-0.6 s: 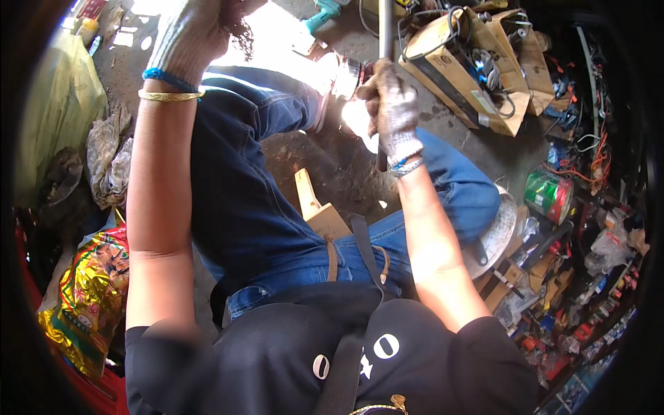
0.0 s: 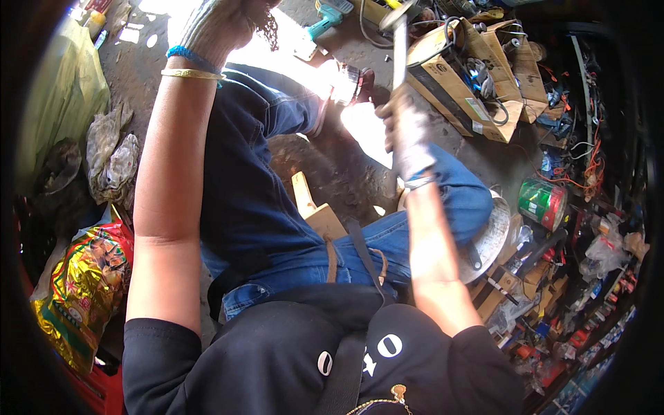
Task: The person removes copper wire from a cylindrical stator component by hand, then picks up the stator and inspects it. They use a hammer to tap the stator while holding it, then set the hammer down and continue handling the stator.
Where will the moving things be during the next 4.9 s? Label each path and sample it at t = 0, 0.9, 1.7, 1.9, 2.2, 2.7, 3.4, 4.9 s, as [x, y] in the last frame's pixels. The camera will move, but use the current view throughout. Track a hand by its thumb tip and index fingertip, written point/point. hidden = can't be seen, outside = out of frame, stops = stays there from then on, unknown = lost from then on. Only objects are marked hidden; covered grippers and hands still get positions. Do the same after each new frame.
metal hammer: [399, 78] [413, 72] [404, 78] [402, 79] [398, 81] [362, 115] [384, 101] [378, 106]
stator with copper wire: [260, 11] [252, 10] [257, 9] [250, 16] [256, 22] [258, 18] [251, 21] outside
right hand: [408, 84]/[387, 111] [409, 82]/[390, 105] [585, 42]/[551, 44] [448, 65]/[442, 80] [394, 96]/[379, 116] [360, 130]/[351, 148] [381, 96]/[380, 118] [378, 109]/[371, 126]

